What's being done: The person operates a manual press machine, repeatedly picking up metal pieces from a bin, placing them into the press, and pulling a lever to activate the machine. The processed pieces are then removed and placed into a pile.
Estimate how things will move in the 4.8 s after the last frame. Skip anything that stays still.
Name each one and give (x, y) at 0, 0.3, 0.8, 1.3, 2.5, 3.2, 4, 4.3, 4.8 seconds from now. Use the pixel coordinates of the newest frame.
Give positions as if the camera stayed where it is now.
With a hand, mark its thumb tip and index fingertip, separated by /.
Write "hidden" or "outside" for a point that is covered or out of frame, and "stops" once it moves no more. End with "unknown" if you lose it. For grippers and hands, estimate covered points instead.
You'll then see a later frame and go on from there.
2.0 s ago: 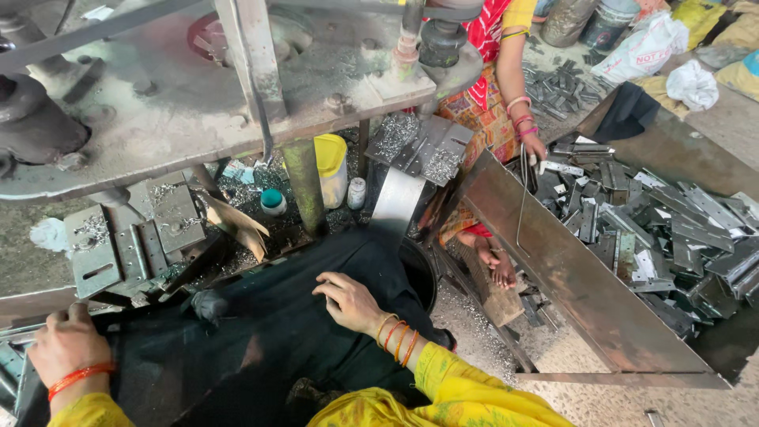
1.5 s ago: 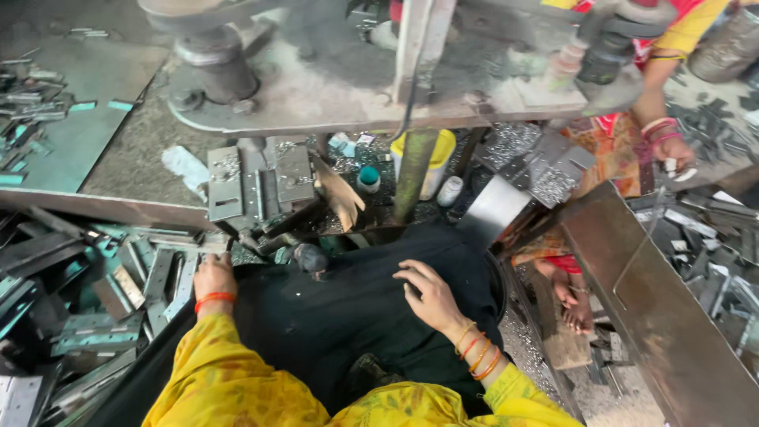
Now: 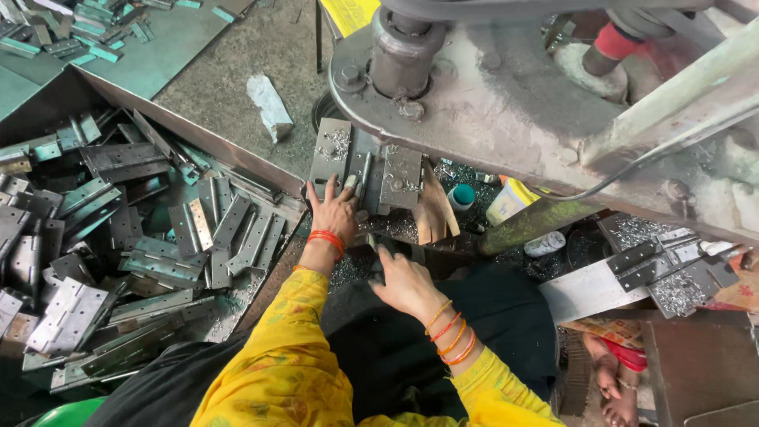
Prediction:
metal press lever with black grip: (382, 251) (379, 275) (372, 269) (370, 263) (371, 277) (376, 281) (347, 261) (353, 262) (365, 259)
steel hinge: (365, 176) (364, 172) (358, 172) (359, 161) (361, 153) (362, 147) stops
left hand: (361, 213)/(356, 197) (356, 208)/(358, 190) (354, 203)/(353, 194) (358, 194)/(357, 186) (358, 181)/(355, 171) (360, 183)/(355, 164) (280, 250)/(265, 238) (287, 262)/(263, 236) (263, 241)/(238, 223)
right hand: (376, 286)/(384, 248) (378, 308)/(385, 265) (375, 300)/(382, 266) (373, 296)/(376, 263) (378, 310)/(380, 284) (385, 315)/(385, 290) (381, 282)/(377, 249) (383, 283)/(379, 257) (384, 283)/(382, 258)

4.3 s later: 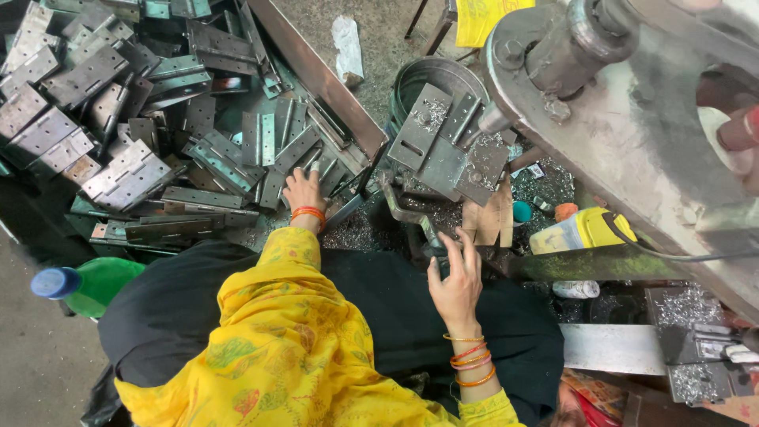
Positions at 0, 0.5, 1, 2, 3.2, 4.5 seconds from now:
metal press lever with black grip: (427, 230) (442, 232) (447, 232) (419, 251) (428, 235) (424, 237)
steel hinge: (325, 173) (309, 157) (434, 169) (449, 148) (450, 142) (454, 137)
left hand: (325, 201)/(314, 166) (313, 171)/(297, 144) (411, 167)/(406, 134) (421, 185)/(432, 166) (424, 179)/(433, 163) (434, 168)/(435, 158)
right hand: (433, 261)/(442, 235) (436, 261)/(445, 238) (432, 262)/(439, 238) (406, 286)/(429, 250) (414, 268)/(424, 247) (414, 266)/(426, 247)

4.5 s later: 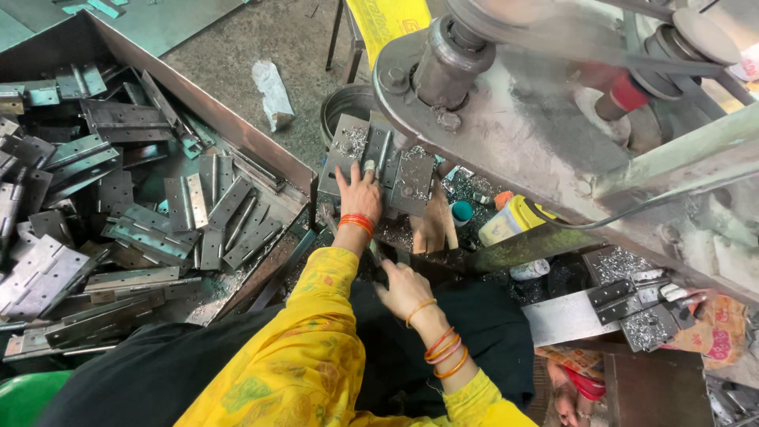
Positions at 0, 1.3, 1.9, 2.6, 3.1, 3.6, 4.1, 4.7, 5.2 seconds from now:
metal press lever with black grip: (377, 257) (378, 263) (382, 259) (389, 274) (389, 274) (376, 275) (376, 268) stops
steel hinge: (382, 157) (384, 145) (376, 183) (397, 210) (377, 191) (379, 176) (377, 168) (378, 167) (379, 161)
left hand: (374, 189)/(374, 179) (373, 181)/(369, 172) (355, 221)/(357, 206) (348, 215)/(358, 198) (356, 235)/(360, 206) (363, 212)/(365, 195) (365, 201)/(365, 186) stops
right hand: (377, 286)/(385, 265) (374, 296)/(378, 272) (372, 290)/(376, 268) (413, 224)/(420, 212) (379, 232)/(373, 213) (370, 316)/(371, 286) (371, 303)/(376, 279) (373, 296)/(379, 272) (372, 307)/(375, 277)

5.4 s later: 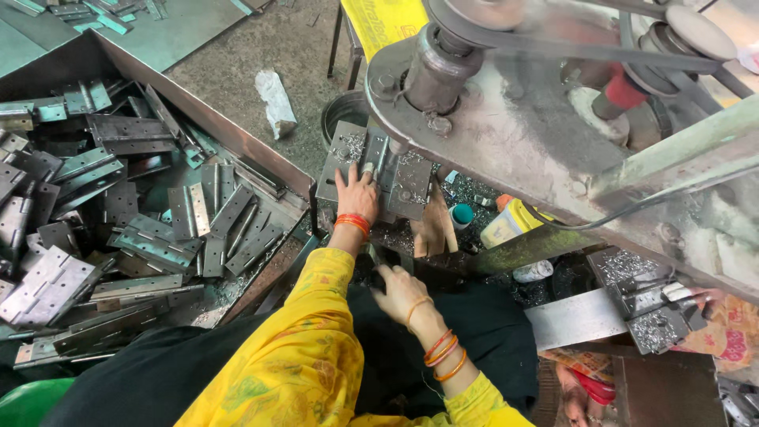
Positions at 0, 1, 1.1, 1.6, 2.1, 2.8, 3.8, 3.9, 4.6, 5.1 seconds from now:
steel hinge: (381, 159) (384, 144) (382, 143) (383, 142) stops
steel hinge: (254, 244) (254, 244) (254, 244) (254, 244) (254, 244) (268, 218) (267, 220) (267, 219) (269, 226) (371, 177)
left hand: (373, 190)/(373, 180) (373, 178)/(371, 168) (374, 177)/(371, 166) (374, 174)/(372, 165) (303, 205)/(296, 186) (278, 247)/(273, 225) (268, 241)/(266, 223) (268, 241)/(264, 221) (271, 240)/(263, 223) (365, 200)/(361, 178)
right hand: (375, 293)/(379, 270) (378, 299)/(382, 279) (377, 297)/(380, 275) (376, 307)/(378, 283) (391, 277)/(393, 258) (384, 272)/(386, 254) (384, 272)/(386, 254) (384, 272)/(386, 254) (383, 275)/(386, 258) (380, 278)/(383, 259)

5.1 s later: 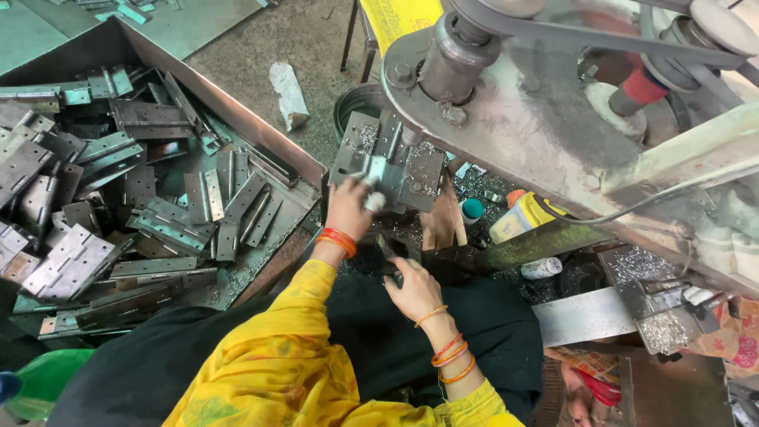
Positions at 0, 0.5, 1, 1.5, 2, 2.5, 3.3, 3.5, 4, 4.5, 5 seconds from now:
metal press lever with black grip: (388, 254) (388, 254) (386, 270) (388, 261) (386, 256) (388, 269) (386, 273) (386, 255) (385, 261) (384, 274) (384, 257)
steel hinge: (379, 178) (387, 174) (389, 167) (391, 157) (388, 168) (391, 159) (395, 156) (394, 152) (393, 143) (395, 144) (387, 156)
left hand: (373, 201)/(370, 180) (376, 225)/(399, 190) (381, 214)/(384, 187) (391, 193)/(392, 176) (379, 205)/(381, 185) (385, 206)/(381, 185) (391, 195)/(386, 178) (391, 192)/(385, 177) (388, 178)/(384, 159) (392, 176)/(388, 157) (385, 193)/(376, 179)
right hand: (385, 277)/(389, 259) (382, 286)/(392, 255) (381, 307)/(393, 269) (387, 297)/(390, 262) (384, 282)/(390, 262) (385, 308)/(388, 285) (383, 306)/(386, 283) (388, 280)/(393, 264) (382, 293)/(386, 272) (381, 308)/(384, 287) (383, 286)/(387, 267)

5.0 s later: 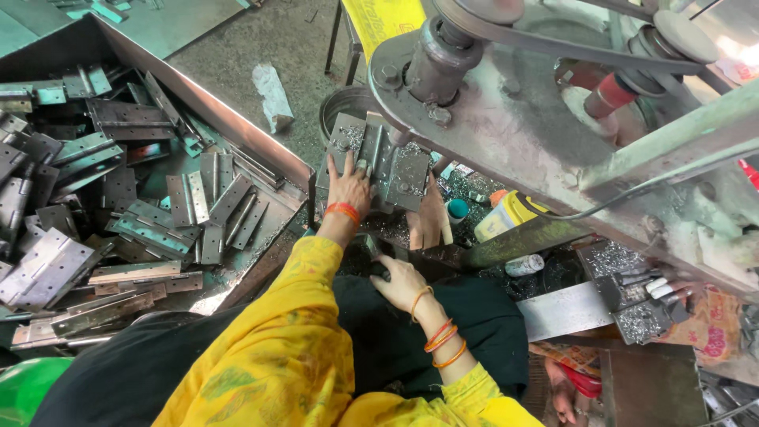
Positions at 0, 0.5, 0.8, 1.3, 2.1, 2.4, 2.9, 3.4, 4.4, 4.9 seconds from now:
metal press lever with black grip: (374, 251) (372, 252) (379, 256) (379, 256) (377, 266) (377, 264) (375, 271) (373, 259) (378, 264) (371, 239)
steel hinge: (376, 151) (370, 184) (366, 202) (388, 190) (378, 174) (377, 175) (378, 163) (378, 154) (385, 132) (376, 136)
left hand: (374, 188)/(365, 174) (357, 214)/(358, 200) (355, 207)/(352, 195) (345, 184)/(338, 162) (371, 206)/(369, 184) (366, 204)/(368, 184) (375, 190)/(372, 172) (375, 182)/(376, 173) (378, 172)/(376, 157) (289, 198)/(281, 176)
right hand: (373, 280)/(377, 261) (370, 277)/(375, 260) (389, 247)/(393, 232) (412, 212)/(415, 201) (373, 304)/(374, 276) (374, 298)/(377, 271) (372, 306)/(374, 284) (374, 290)/(375, 270) (371, 304)/(373, 283) (378, 268)/(381, 251)

